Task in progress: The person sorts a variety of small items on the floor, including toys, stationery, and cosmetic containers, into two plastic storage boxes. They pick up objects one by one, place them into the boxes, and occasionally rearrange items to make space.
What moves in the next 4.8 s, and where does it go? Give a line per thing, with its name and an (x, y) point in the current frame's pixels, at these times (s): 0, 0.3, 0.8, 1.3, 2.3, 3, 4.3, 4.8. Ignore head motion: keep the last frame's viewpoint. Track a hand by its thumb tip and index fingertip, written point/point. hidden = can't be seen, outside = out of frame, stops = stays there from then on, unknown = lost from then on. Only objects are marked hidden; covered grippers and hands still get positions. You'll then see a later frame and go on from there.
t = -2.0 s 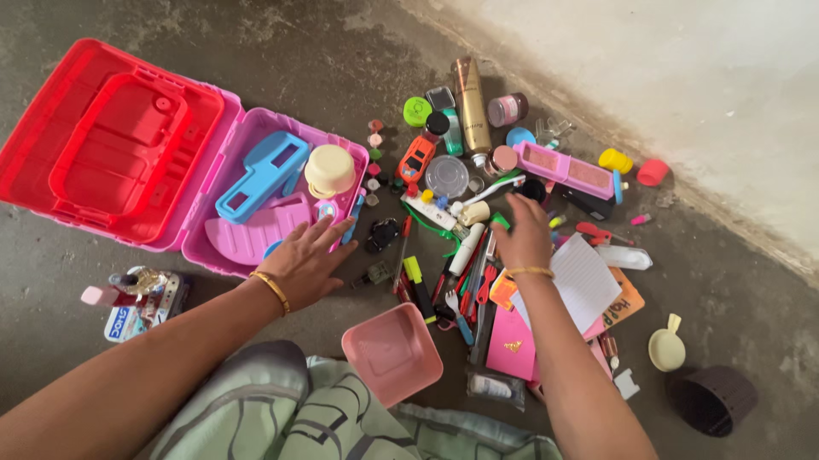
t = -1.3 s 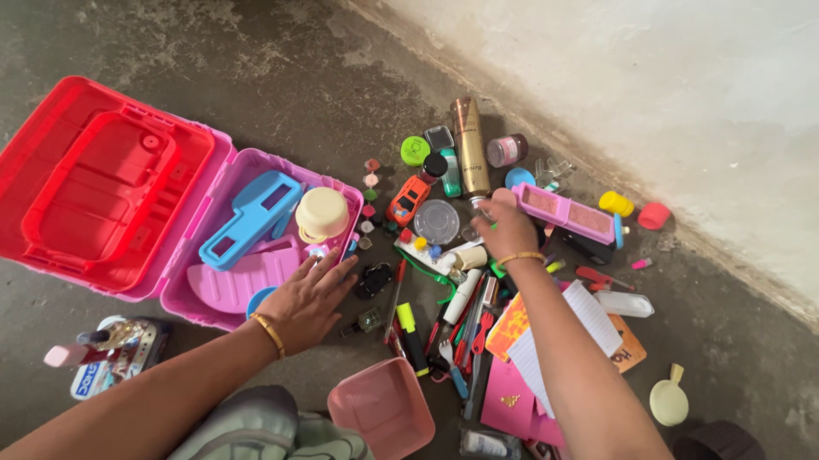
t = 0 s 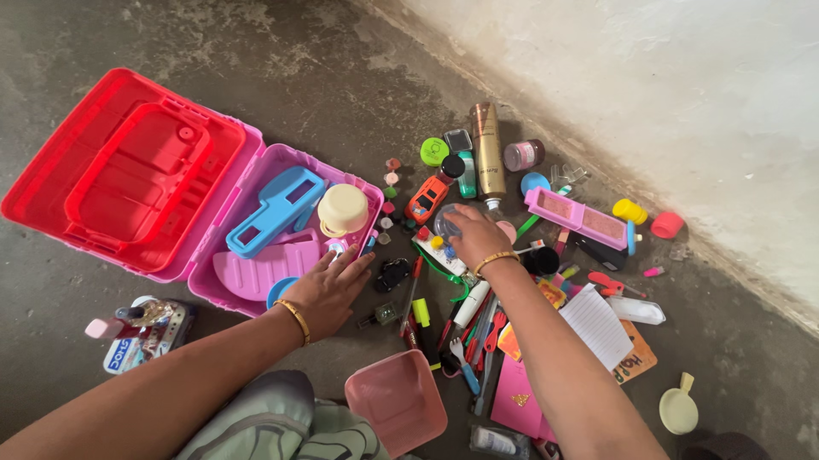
pink square plastic tub: (395, 401) (395, 401) (395, 401) (395, 401) (410, 396) (551, 360) (530, 369) (530, 369)
left hand: (348, 316)/(365, 270) (345, 315)/(363, 272) (344, 317)/(361, 273) (344, 320)/(362, 274) (352, 328)/(368, 279) (352, 324)/(370, 282) (353, 324)/(368, 282) (419, 350)/(415, 322)
right hand: (454, 241)/(446, 217) (467, 230)/(463, 210) (462, 190)/(448, 159) (463, 231)/(462, 211) (437, 361)/(446, 343) (585, 366)/(599, 349) (441, 377)/(445, 366) (429, 368)/(435, 357)

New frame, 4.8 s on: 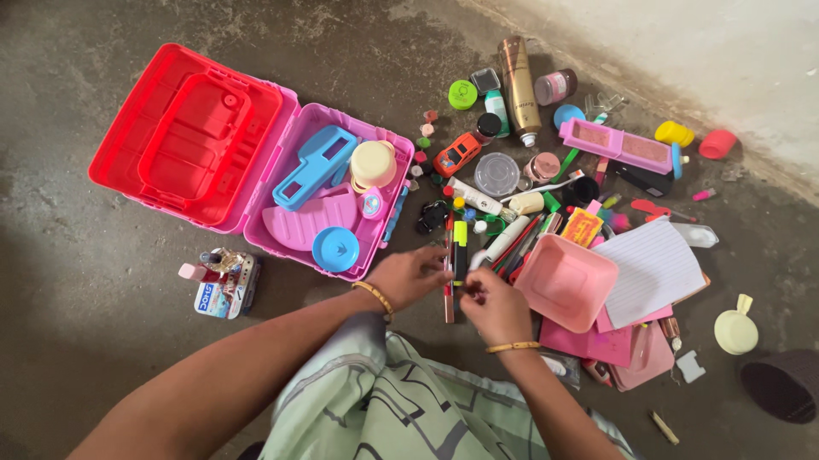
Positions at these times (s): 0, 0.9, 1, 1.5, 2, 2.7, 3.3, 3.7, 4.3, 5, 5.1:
pink square plastic tub: (566, 282) (565, 271) (562, 270) (489, 238) (458, 231) stops
toy fork with blue handle: hidden (358, 206) (370, 194) (345, 211) stops
flat orange and yellow box: (581, 229) (581, 229) (581, 229) (581, 229) (581, 229) (516, 234) hidden hidden hidden (525, 250) (525, 250)
dark pink envelope with gold motif: (586, 341) (586, 341) (586, 341) (586, 341) (562, 297) (515, 288) (508, 296) (503, 290) (508, 310) stops
white and grey stapler: hidden hidden hidden hidden hidden (581, 238) (581, 238) (581, 238) (574, 244) (543, 292) (543, 292)
left hand: (451, 277)/(446, 254) (360, 217)/(354, 195) (375, 225)/(376, 203) (403, 271)/(426, 244) (395, 270)/(420, 232) (394, 268)/(415, 238) stops
right hand: (462, 295)/(468, 285) (515, 294)/(524, 263) (529, 300)/(546, 267) (481, 279)/(476, 272) (557, 267)/(576, 246) (499, 278)/(518, 251) (517, 285)/(511, 268) (513, 291)/(517, 272) (572, 271)/(585, 234) (591, 253)/(616, 218) (585, 262)/(626, 223)

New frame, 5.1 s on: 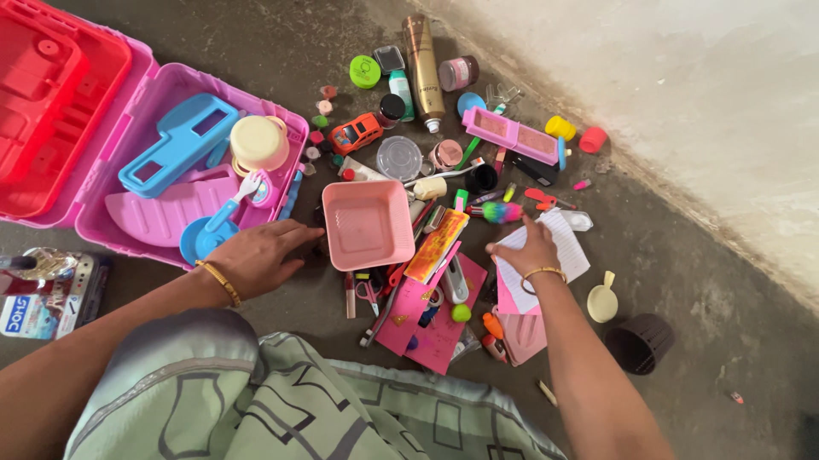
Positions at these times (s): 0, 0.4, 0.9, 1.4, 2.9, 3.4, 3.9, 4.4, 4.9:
pink square plastic tub: (369, 224) (369, 224) (369, 224) (369, 224) (361, 230) (360, 229) (359, 229) (385, 218) (385, 218)
white lined paper: (558, 250) (574, 241) (592, 262) (570, 241) stops
red toy cup: hidden (523, 238) (523, 238) (525, 234) (242, 172) (230, 165) (221, 150) (205, 144) (205, 144)
left hand: (299, 266)/(321, 231) (297, 266)/(320, 231) (298, 270)/(320, 233) (304, 272)/(324, 237) (252, 188)/(241, 176) (214, 188)/(219, 188) (222, 173)/(220, 165) (297, 257)/(322, 232) (275, 258)/(304, 230)
right hand: (492, 252)/(526, 215) (561, 278)/(563, 263) (567, 282)/(573, 258) (518, 244)/(533, 217) (349, 271)/(358, 222) (351, 269)/(362, 221) (371, 256)/(384, 210) (487, 181)/(499, 159) (495, 152)/(512, 125)

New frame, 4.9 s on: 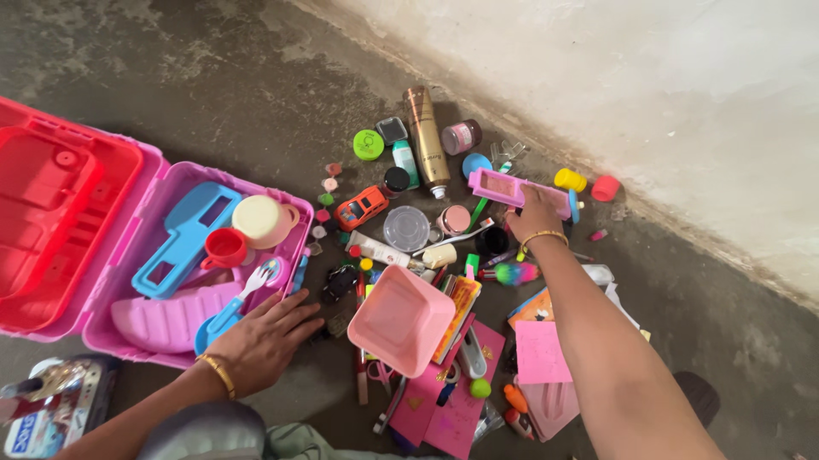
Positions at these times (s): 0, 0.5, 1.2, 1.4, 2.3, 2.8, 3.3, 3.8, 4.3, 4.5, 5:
pink square plastic tub: (401, 321) (401, 321) (401, 321) (401, 321) (401, 321) (401, 321) (376, 307) (373, 318) (338, 358) stops
long pink toy shelf panel: (518, 193) (493, 208) (502, 232) stops
blue toy lid with cream knob: (573, 206) (573, 206) (573, 206) (573, 206) (548, 215) (296, 285) (189, 288) (136, 308) stops
yellow toy cup: (569, 180) (569, 180) (566, 181) (562, 189) (530, 198) stops
left hand: (290, 350)/(318, 317) (286, 351)/(315, 321) (279, 359)/(307, 325) (280, 358)/(308, 324) (300, 346)/(319, 311) (301, 271)/(300, 249) (195, 287)/(186, 256) (247, 281)/(257, 257) (287, 315)/(311, 287) (284, 317)/(308, 286) (280, 323)/(306, 289)
right hand: (509, 213)/(524, 184) (496, 228)/(510, 195) (561, 197)/(575, 162) (556, 203)/(571, 173) (556, 221)/(560, 213) (327, 314)/(321, 283) (364, 326)/(361, 304) (405, 302)/(413, 271) (424, 263)/(428, 245) (457, 205)/(464, 184) (445, 190)/(457, 176)

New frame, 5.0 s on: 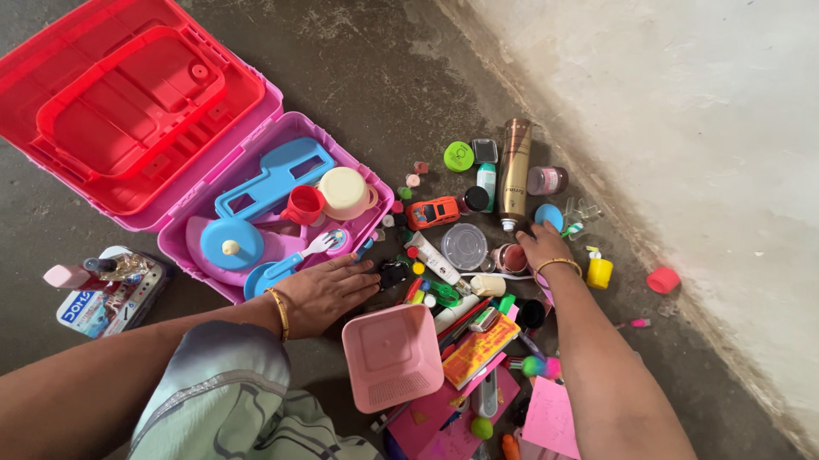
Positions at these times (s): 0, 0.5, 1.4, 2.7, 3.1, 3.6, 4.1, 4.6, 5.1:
small blue toy plate: (548, 217) (524, 210) (348, 261) (318, 168) stops
white and grey stapler: (485, 394) (485, 394) (485, 394) (485, 394) (485, 394) (506, 392) (511, 407) stops
left hand: (343, 307)/(377, 284) (361, 299)/(387, 269) (356, 288)/(359, 245) (339, 311)/(372, 293) (342, 306)/(372, 291) (343, 306)/(372, 290) (358, 320)/(397, 294) outside outside
right hand: (521, 234)/(534, 225) (503, 237)/(520, 213) (390, 310)/(381, 273) (543, 357)/(552, 339) (495, 388)/(509, 371) (507, 394)/(512, 385) (488, 418)/(492, 406) (503, 416)/(496, 394) (628, 366)/(627, 346)

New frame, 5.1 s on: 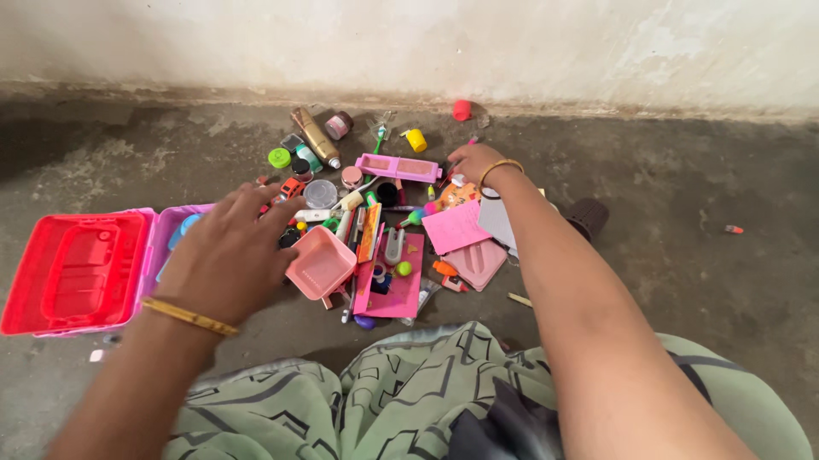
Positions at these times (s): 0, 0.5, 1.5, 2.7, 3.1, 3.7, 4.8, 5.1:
pink note paper: (456, 227) (456, 227) (407, 192) (462, 222) (453, 220) stops
cream toy frying pan: (548, 221) (548, 221) (548, 221) (548, 221) (548, 221) (544, 226) (249, 250) (209, 274)
left hand: (296, 247)/(297, 198) (334, 238)/(322, 199) (332, 240)/(324, 204) (324, 241)/(314, 209) (325, 239)/(316, 205) (334, 235)/(327, 203) (265, 248)/(233, 235) (222, 267)/(193, 264)
right hand: (457, 170)/(452, 161) (472, 245)/(472, 237) (422, 208)/(413, 208) (467, 245)/(479, 235) (508, 187)/(526, 175) (534, 245)/(558, 219) (257, 269)/(249, 241) (225, 287)/(216, 269)

